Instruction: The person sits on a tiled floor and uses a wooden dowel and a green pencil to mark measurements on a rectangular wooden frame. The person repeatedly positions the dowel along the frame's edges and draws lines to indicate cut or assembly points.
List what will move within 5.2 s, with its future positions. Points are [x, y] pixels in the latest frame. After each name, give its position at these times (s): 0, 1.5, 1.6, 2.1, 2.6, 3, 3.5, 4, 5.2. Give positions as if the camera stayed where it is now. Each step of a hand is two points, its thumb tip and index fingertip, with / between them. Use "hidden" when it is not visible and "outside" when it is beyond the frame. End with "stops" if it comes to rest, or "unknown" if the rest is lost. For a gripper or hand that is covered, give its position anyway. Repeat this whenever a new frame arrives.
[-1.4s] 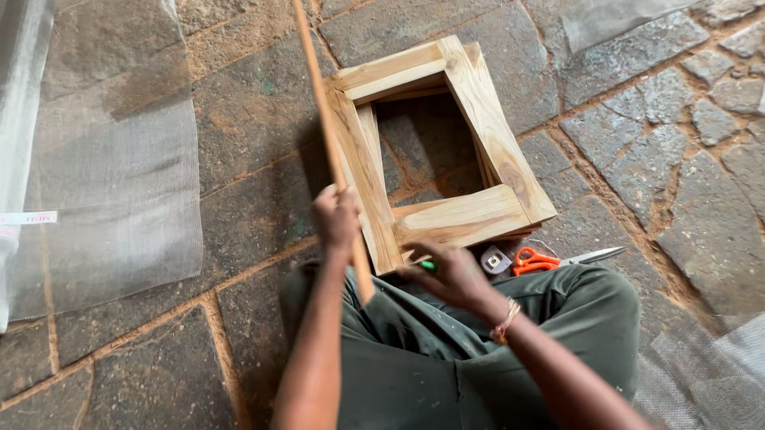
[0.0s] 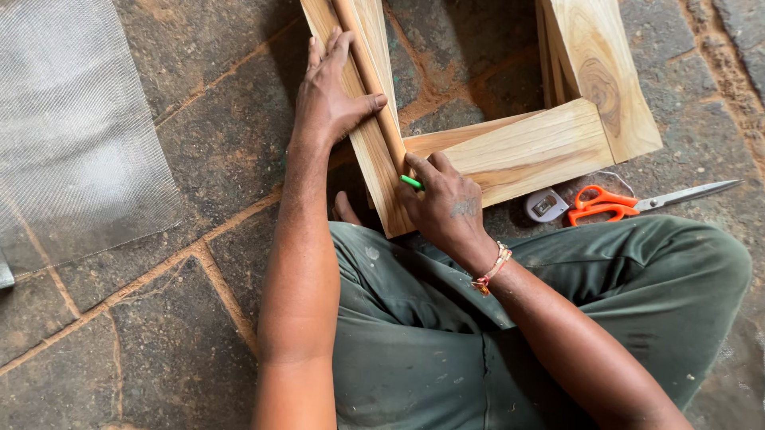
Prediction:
long wooden dowel: [368, 74] outside outside [348, 8] [348, 21] outside outside outside outside
green pencil: [411, 183] [397, 187] [398, 186] [400, 187] [404, 186] [426, 177] outside outside outside
left hand: [386, 106]/[347, 30] [361, 58]/[348, 32] [360, 58]/[350, 33] [367, 60]/[353, 45] [384, 116]/[351, 32] [387, 113]/[354, 34] [391, 67]/[369, 39] [409, 84]/[388, 58] [417, 90]/[399, 82]
right hand: [402, 188]/[407, 161] [394, 193]/[401, 159] [396, 192]/[401, 160] [399, 193]/[404, 158] [399, 193]/[403, 159] [409, 176]/[414, 161] outside outside outside

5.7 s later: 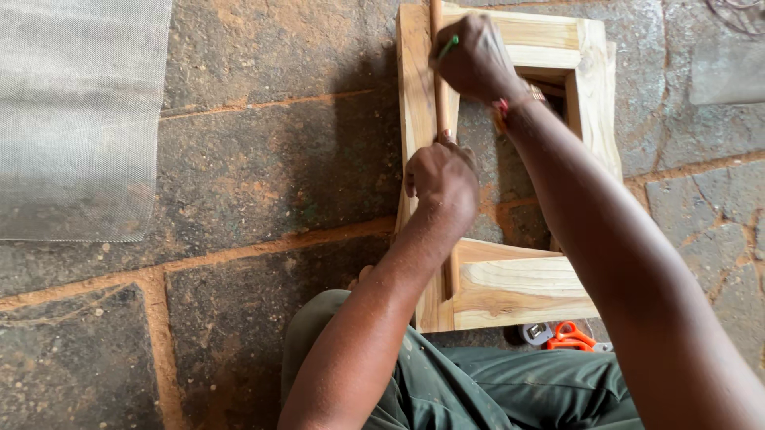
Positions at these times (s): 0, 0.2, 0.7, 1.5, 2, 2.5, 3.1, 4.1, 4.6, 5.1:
long wooden dowel: [441, 96] [440, 89] [440, 135] [448, 258] [446, 246] [443, 234] [439, 147] [442, 162] [444, 167] [444, 147]
green pencil: [447, 48] [532, 85] [472, 273] [491, 301] [470, 298] [484, 231] [484, 213] [457, 209] [444, 117] [455, 158]
left hand: [447, 186]/[433, 170] [441, 182]/[427, 164] [450, 166]/[436, 145] [457, 169]/[444, 146] unknown
right hand: [430, 32]/[427, 52] [492, 91]/[493, 85] [453, 266]/[456, 258] [466, 291]/[467, 290] [455, 295]/[455, 294] [451, 250]/[466, 226] [446, 243]/[474, 210] [441, 219]/[451, 219] [430, 126]/[463, 140] [421, 82]/[439, 94]

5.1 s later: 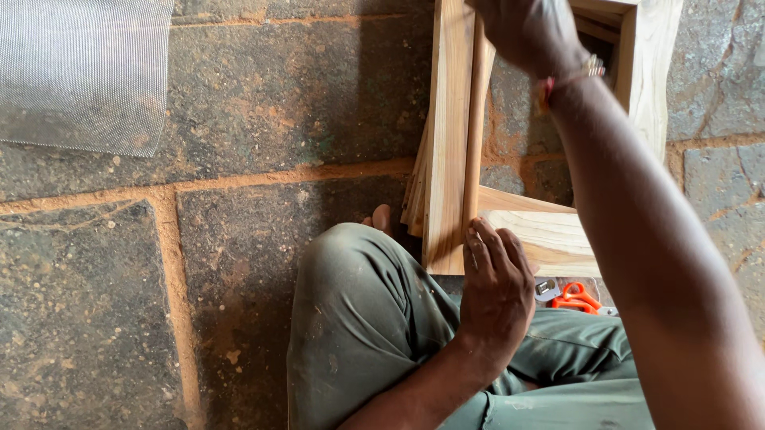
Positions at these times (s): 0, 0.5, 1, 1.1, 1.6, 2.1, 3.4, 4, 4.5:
long wooden dowel: [478, 84] [480, 35] [607, 34] [638, 55] [630, 108] [597, 88] [582, 98] [617, 94] [622, 82]
green pencil: [486, 100] [491, 143] [607, 169] [624, 181] [614, 199] [589, 196] [669, 241] [607, 230] [606, 228]
rectangular wooden frame: [552, 105] [552, 105] [552, 105] [552, 105] [540, 113] [530, 115] [574, 110] stops
left hand: [515, 259]/[493, 225] [500, 244]/[490, 215] [496, 223]/[478, 205] [464, 204]/[445, 182] [456, 118]/[403, 63] [417, 115]/[417, 81] [588, 97]/[585, 77] [601, 99]/[595, 89] [608, 103]/[595, 94]
right hand: [462, 6]/[479, 24] [472, 139]/[488, 130] [581, 160]/[597, 150] [603, 167]/[615, 160] [593, 189]/[608, 186] [573, 189]/[582, 187] [658, 228]/[654, 219] [581, 218]/[596, 218] [581, 216]/[593, 218]

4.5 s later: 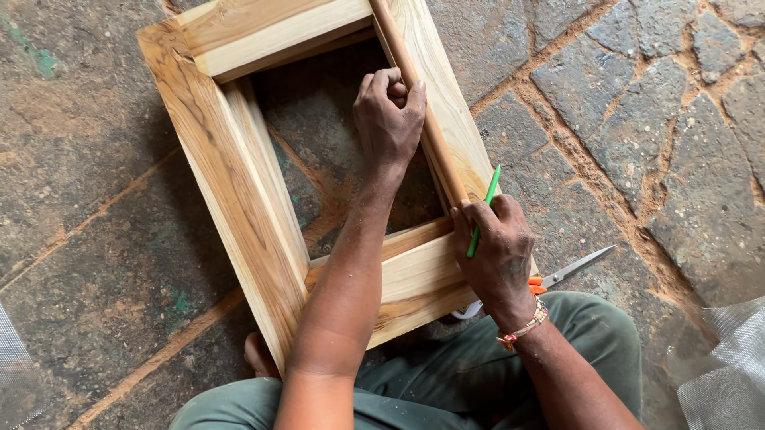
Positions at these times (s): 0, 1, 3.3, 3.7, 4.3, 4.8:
long wooden dowel: [404, 66] [406, 70] [403, 75] [402, 73] [400, 62] [383, 13]
green pencil: [484, 210] [492, 207] outside [415, 13] [457, 42] [507, 200]
left hand: [419, 83]/[404, 81] [419, 81]/[406, 78] [451, 158]/[402, 80] [447, 159]/[399, 82] [447, 156]/[401, 79] [439, 150]/[401, 73]
right hand: [455, 212]/[465, 208] [459, 210]/[470, 205] outside outside/[397, 0] [427, 57]/[427, 59] [480, 197]/[481, 197]

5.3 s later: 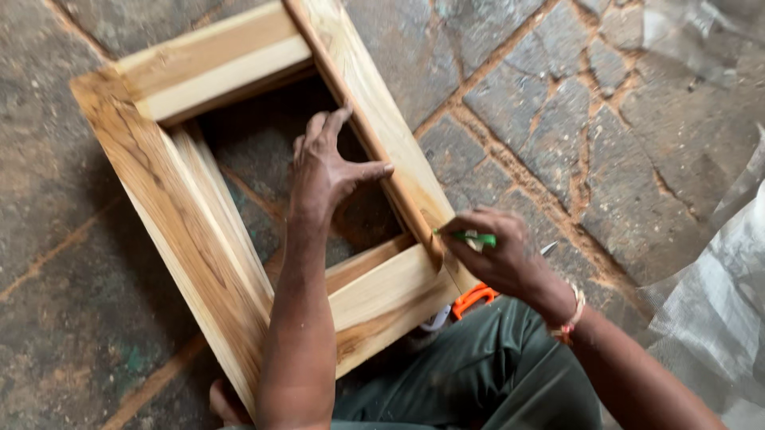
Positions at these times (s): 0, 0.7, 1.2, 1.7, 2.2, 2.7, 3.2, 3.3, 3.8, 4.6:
long wooden dowel: [335, 84] [349, 104] [342, 94] [347, 98] [345, 94] [318, 70] [226, 88] [224, 80] [468, 165] [468, 187]
green pencil: [469, 236] [482, 262] [410, 136] [327, 32] [350, 13] [474, 236] [479, 204] [480, 202] [537, 188] [423, 222]
left hand: [389, 174]/[345, 108] [392, 179]/[347, 107] [398, 178]/[347, 109] [404, 176]/[349, 106] [404, 177]/[349, 106] [366, 140]/[341, 127] [251, 188]/[230, 164] [238, 205]/[210, 175] [317, 272]/[307, 254] [327, 258]/[320, 247]
right hand: [443, 237]/[442, 230] [458, 262]/[456, 259] [402, 151]/[404, 153] [323, 22]/[325, 31] [328, 16]/[328, 23] [453, 216]/[456, 205] [468, 195]/[470, 182] [469, 193]/[471, 180] [499, 179]/[539, 157] [411, 223]/[408, 213]

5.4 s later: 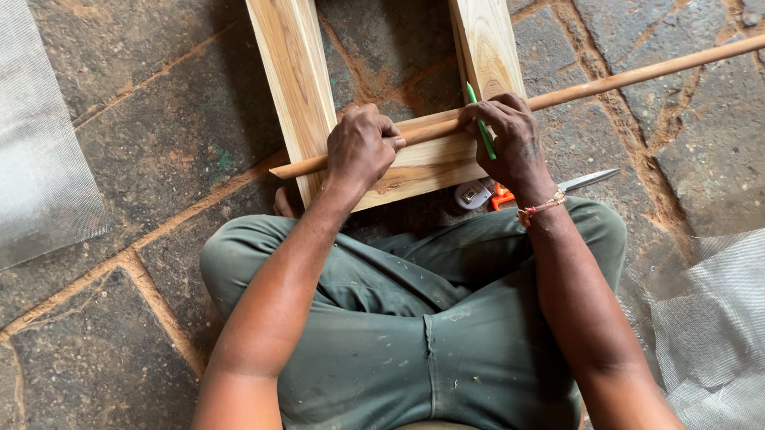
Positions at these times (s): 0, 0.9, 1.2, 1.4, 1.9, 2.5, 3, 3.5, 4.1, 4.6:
long wooden dowel: [532, 104] [523, 106] [532, 110] [546, 106] [557, 99] [558, 97] [537, 103] [532, 106] [538, 106] [569, 98]
green pencil: [480, 121] [504, 141] [505, 144] [498, 139] [490, 123] [522, 119] [371, 184] [370, 180] [422, 159] [521, 131]
left hand: [401, 142]/[391, 143] [372, 171]/[377, 165] [377, 181]/[375, 179] [383, 169]/[358, 171] [378, 135]/[371, 131] [393, 125]/[384, 137] [396, 122]/[396, 124] [402, 124]/[405, 119] [395, 125]/[391, 132] [390, 131]/[384, 138]
right hand: [470, 124]/[465, 119] [481, 144]/[482, 130] [489, 148]/[479, 135] [482, 143]/[475, 128] [480, 123]/[475, 115] [502, 109]/[492, 101] [357, 189]/[349, 176] [355, 183]/[347, 168] [406, 161]/[408, 155] [501, 126]/[501, 124]

